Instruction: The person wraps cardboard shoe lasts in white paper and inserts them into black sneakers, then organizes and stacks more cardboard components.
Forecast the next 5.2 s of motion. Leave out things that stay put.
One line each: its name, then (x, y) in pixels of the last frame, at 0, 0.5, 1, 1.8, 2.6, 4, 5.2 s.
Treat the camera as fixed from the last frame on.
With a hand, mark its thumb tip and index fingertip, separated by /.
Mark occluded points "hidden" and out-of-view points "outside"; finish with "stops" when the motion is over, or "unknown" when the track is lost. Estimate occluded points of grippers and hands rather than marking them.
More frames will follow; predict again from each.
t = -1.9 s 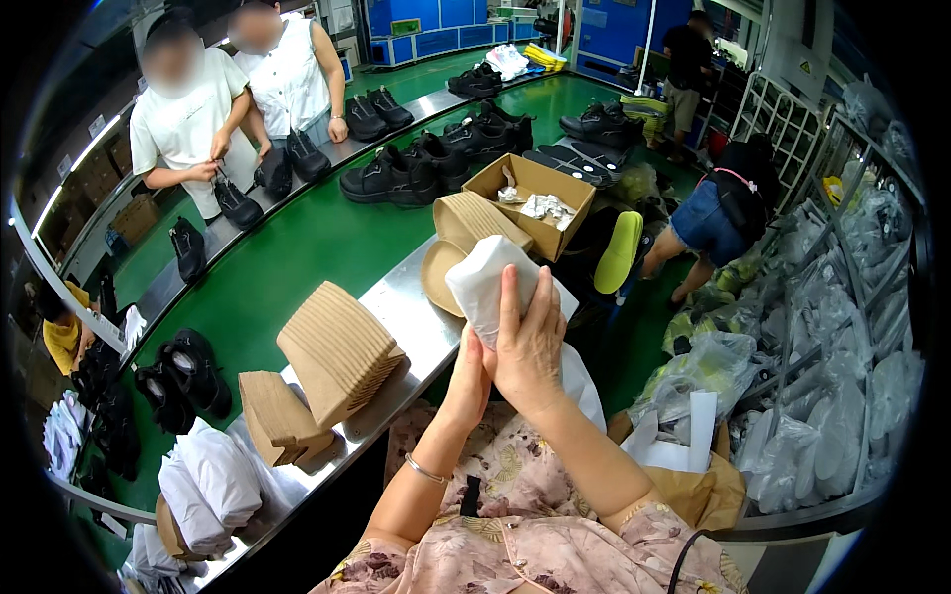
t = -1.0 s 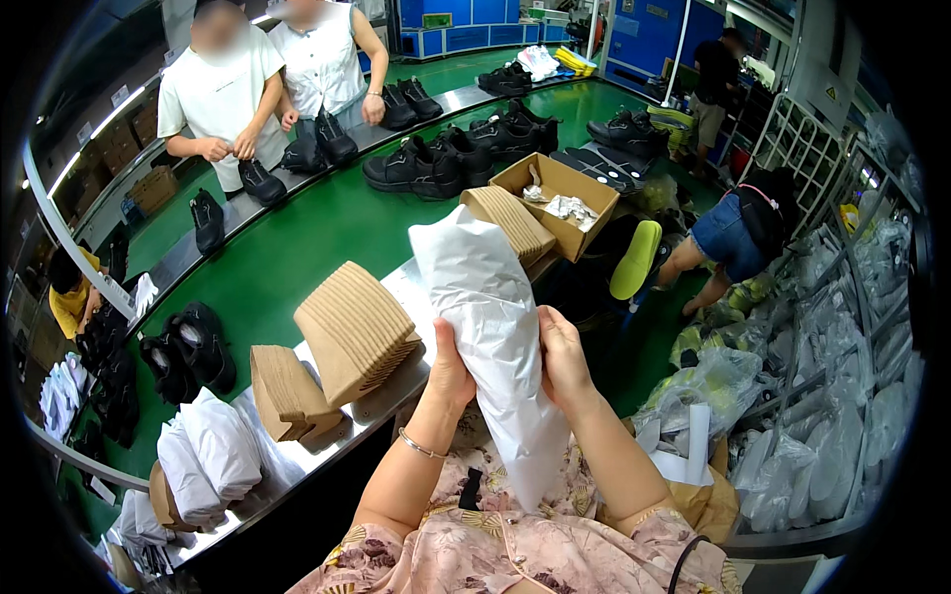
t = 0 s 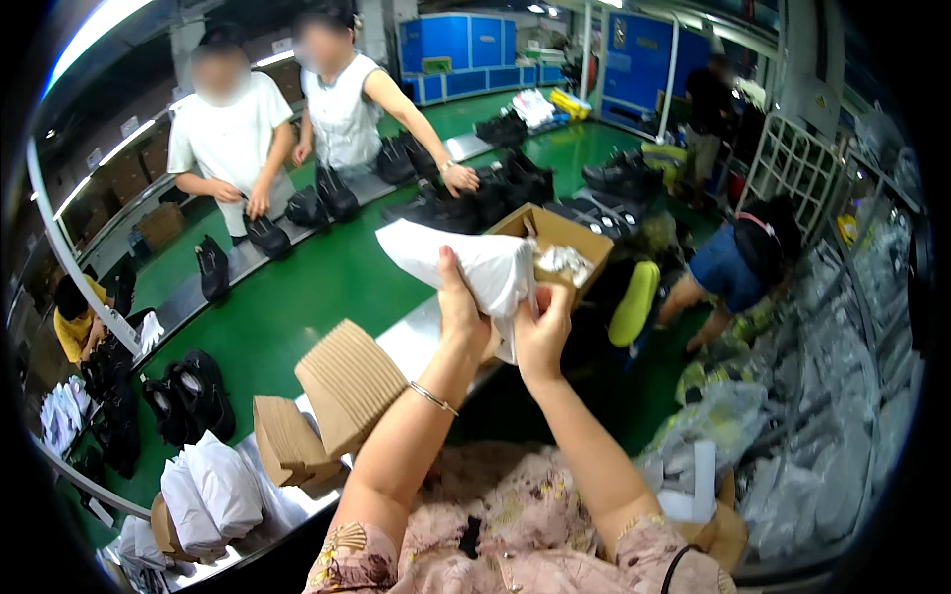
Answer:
paper-wrapped cardboard shoe last: (464, 264) (452, 223) (461, 197) (501, 192) (482, 191) (458, 204) hidden
left hand: (442, 249)/(478, 250) (439, 212)/(459, 214) (453, 185)/(468, 194) (470, 177)/(468, 197) (457, 189)/(449, 197) (450, 191)/(443, 197) (316, 442)/(304, 439)
right hand: (519, 298)/(535, 294) (523, 240)/(500, 233) (522, 212)/(506, 219) (523, 204)/(527, 171) (498, 198)/(502, 177) (469, 203)/(469, 197) (406, 347)/(406, 346)

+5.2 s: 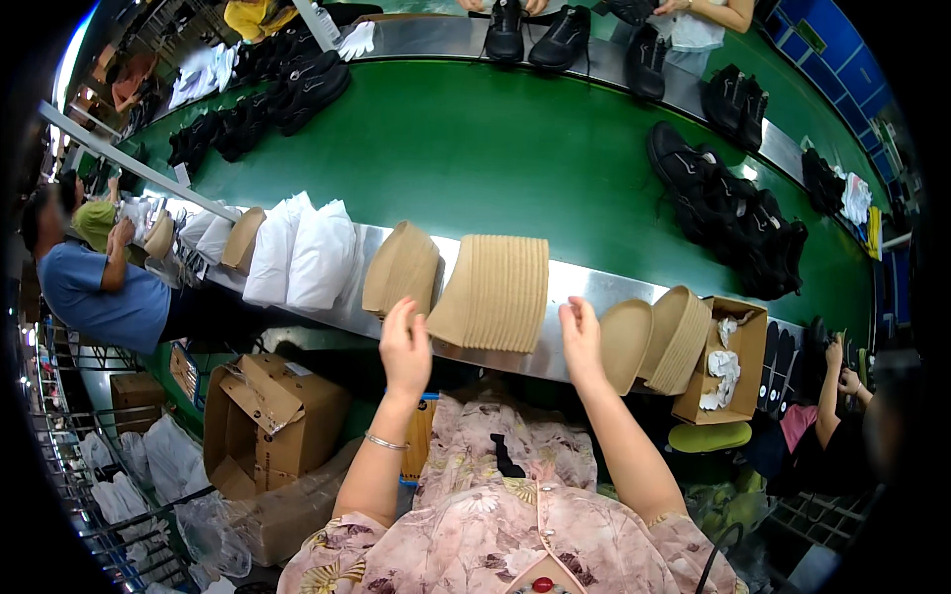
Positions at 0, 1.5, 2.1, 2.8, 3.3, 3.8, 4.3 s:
brown cardboard shoe last: (624, 342) (543, 437) (543, 440) (599, 406) (611, 409) (617, 389) (635, 387)
white wrapping paper sheet: hidden hidden (568, 536) (587, 485) (572, 459) stops
left hand: (419, 319)/(412, 304) (556, 449)/(549, 456) (568, 446)/(562, 451) (578, 437)/(583, 437) (579, 438)/(591, 428) (589, 415)/(595, 404) (602, 420)/(609, 407)
right hand: (564, 308)/(567, 299) (575, 469)/(577, 458) (551, 546)/(554, 549) (528, 473)/(534, 470) (568, 451)/(589, 446) (573, 495)/(579, 503) (533, 488)/(551, 472)

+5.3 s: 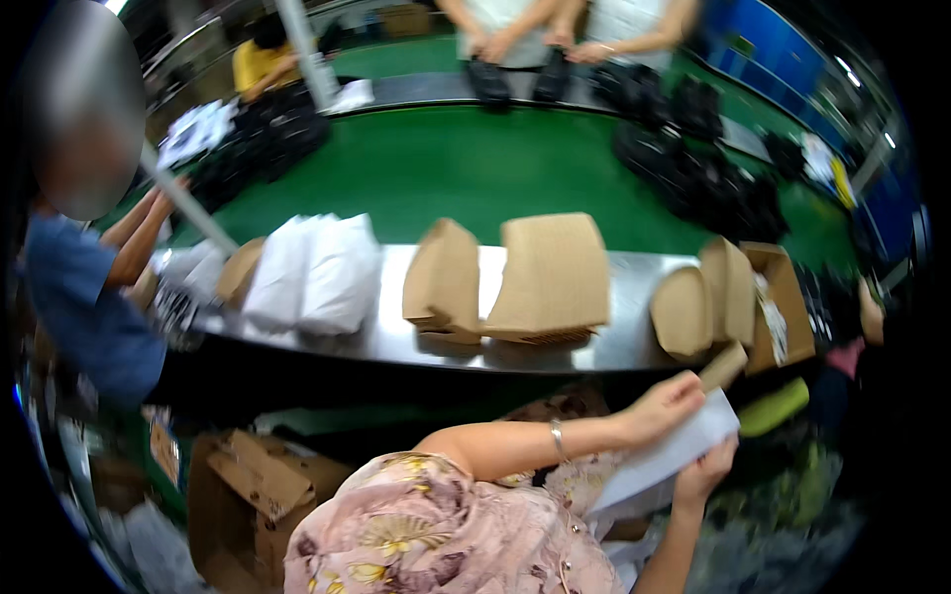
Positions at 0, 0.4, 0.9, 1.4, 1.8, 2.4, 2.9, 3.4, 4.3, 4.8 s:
brown cardboard shoe last: (718, 374) (693, 399) (700, 400) (699, 387) (673, 375) (668, 393) (698, 377) (681, 411) (678, 417) (682, 410)
white wrapping paper sheet: (669, 456) (693, 448) (716, 430) (686, 430) (694, 407) (679, 413) (710, 397) (674, 436) (671, 430) (677, 424)
left hand: (701, 400)/(699, 399) (673, 402)/(679, 404) (689, 416)/(694, 418) (678, 420)/(674, 423) (668, 404)/(668, 365) (675, 338)/(670, 346) (675, 391)/(676, 372) (679, 391)/(681, 382) (667, 396)/(691, 384) (663, 401)/(689, 394)
right hand: (694, 432)/(711, 413) (734, 403)/(752, 391) (697, 434)/(707, 419) (666, 432)/(678, 415) (650, 409)/(683, 381) (636, 436)/(699, 385) (656, 407)/(727, 379) (699, 397)/(709, 370) (739, 407)/(712, 383) (738, 388)/(726, 381)

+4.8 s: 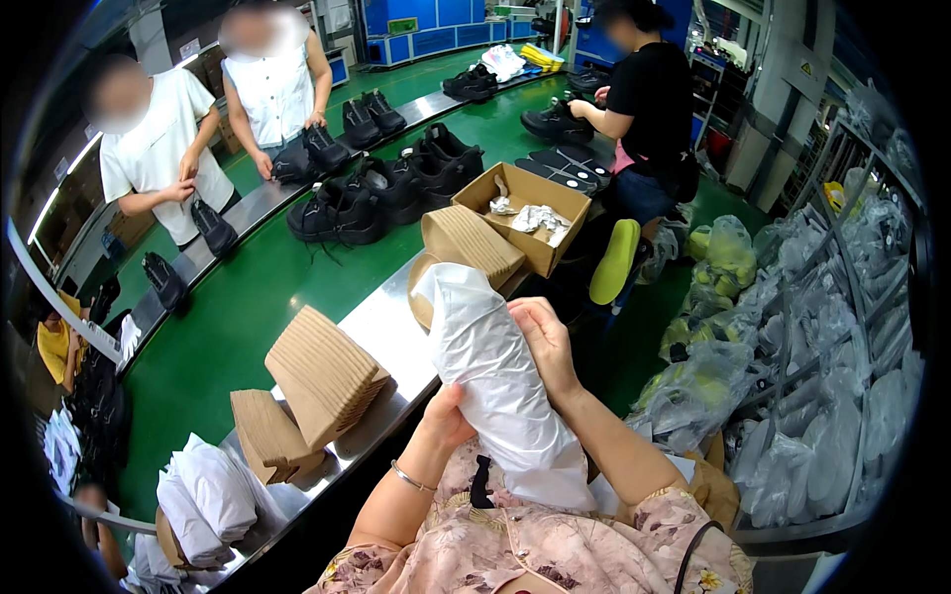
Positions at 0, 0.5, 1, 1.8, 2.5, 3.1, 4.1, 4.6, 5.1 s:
brown cardboard shoe last: (487, 371) (457, 336) (449, 321) (406, 297) (391, 219) (372, 166) (331, 153) (317, 157) (333, 201)
white wrapping paper sheet: (495, 383) (457, 336) (449, 321) (406, 297) (391, 219) (372, 166) (331, 153) (317, 157) (333, 201)
left hand: (452, 386)/(491, 351) (438, 336)/(460, 322) (424, 314)/(451, 299) unknown
right hand: (517, 313)/(507, 316) (509, 424)/(517, 327) (512, 367)/(537, 306) (496, 329)/(483, 318) (477, 241)/(468, 233) (389, 183)/(431, 158) (355, 173)/(379, 171) (342, 180)/(371, 165) (371, 222)/(363, 179)

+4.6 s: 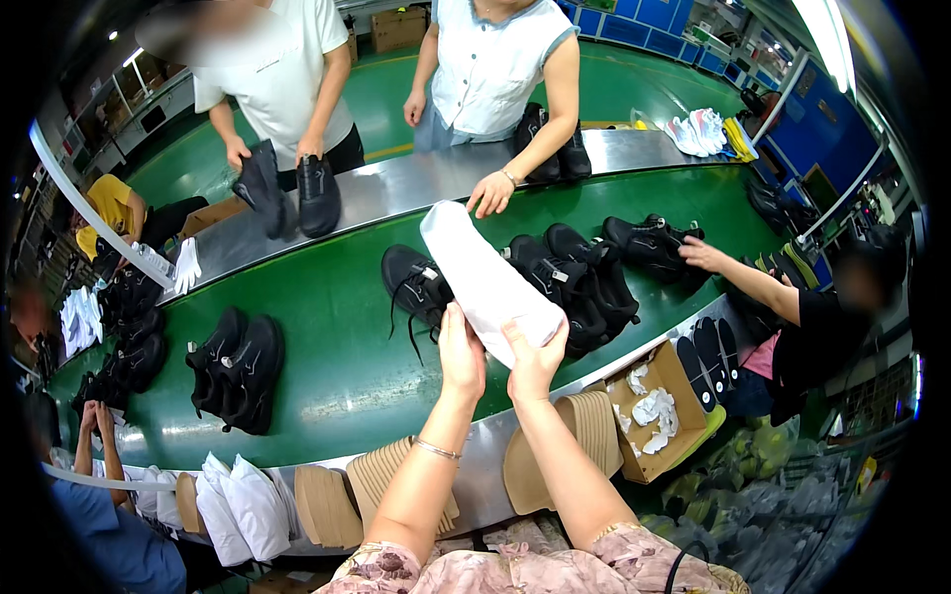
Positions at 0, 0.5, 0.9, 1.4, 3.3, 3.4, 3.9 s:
brown cardboard shoe last: (492, 285) (488, 354) (512, 369) (458, 313) (409, 303) stops
white wrapping paper sheet: (492, 285) (488, 354) (512, 369) (458, 313) (409, 303) stops
brown cardboard shoe last: (526, 472) (526, 472) (526, 472) (526, 472) (526, 472) (526, 472) (543, 484)
left hand: (454, 306)/(462, 289) (443, 310)/(443, 314) (469, 320)/(457, 332) (428, 294)/(421, 281) (510, 383)/(504, 361) (529, 394)/(520, 373) (535, 472)/(542, 464)
right hand: (509, 323)/(550, 305) (518, 392)/(536, 361) (523, 390)/(557, 359) (491, 327)/(490, 295) (572, 467)/(574, 458) (576, 471)/(578, 462) (539, 526)/(549, 518)

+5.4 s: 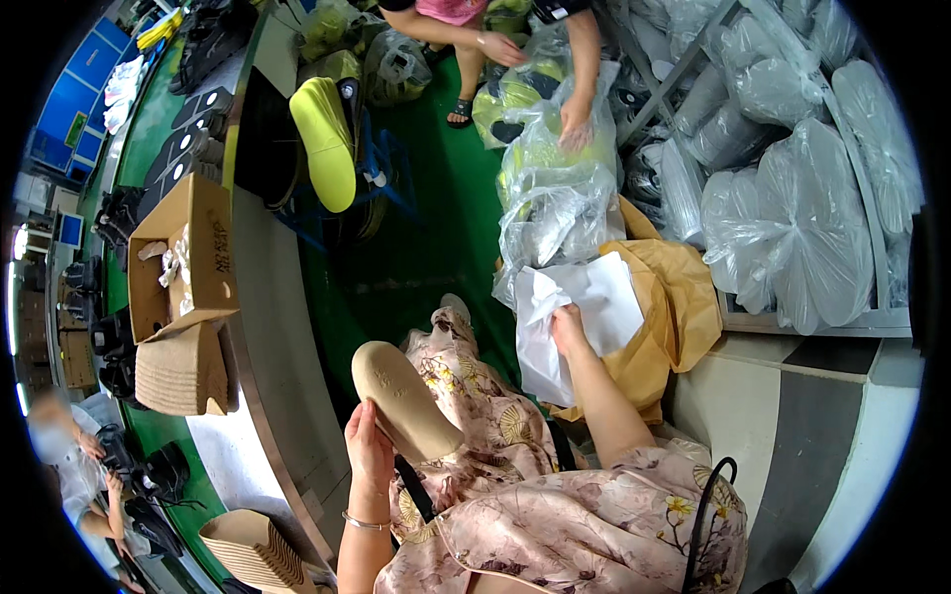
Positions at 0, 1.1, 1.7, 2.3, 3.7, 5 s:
brown cardboard shoe last: (404, 401) (291, 430) (267, 447) (282, 436) (249, 448) (214, 465)
white wrapping paper sheet: (572, 315) (335, 440) (317, 451) (313, 433) (260, 448) (219, 469)
left hand: (364, 403)/(380, 394) (311, 453)/(308, 423) (275, 475)/(272, 446) (252, 441)/(209, 433) (256, 475)/(263, 434) (198, 504)/(211, 438)
right hand: (545, 302)/(539, 293) (324, 462)/(274, 399) (341, 473)/(271, 401) (337, 420)/(269, 414) (316, 481)/(259, 440) (280, 483)/(257, 434)

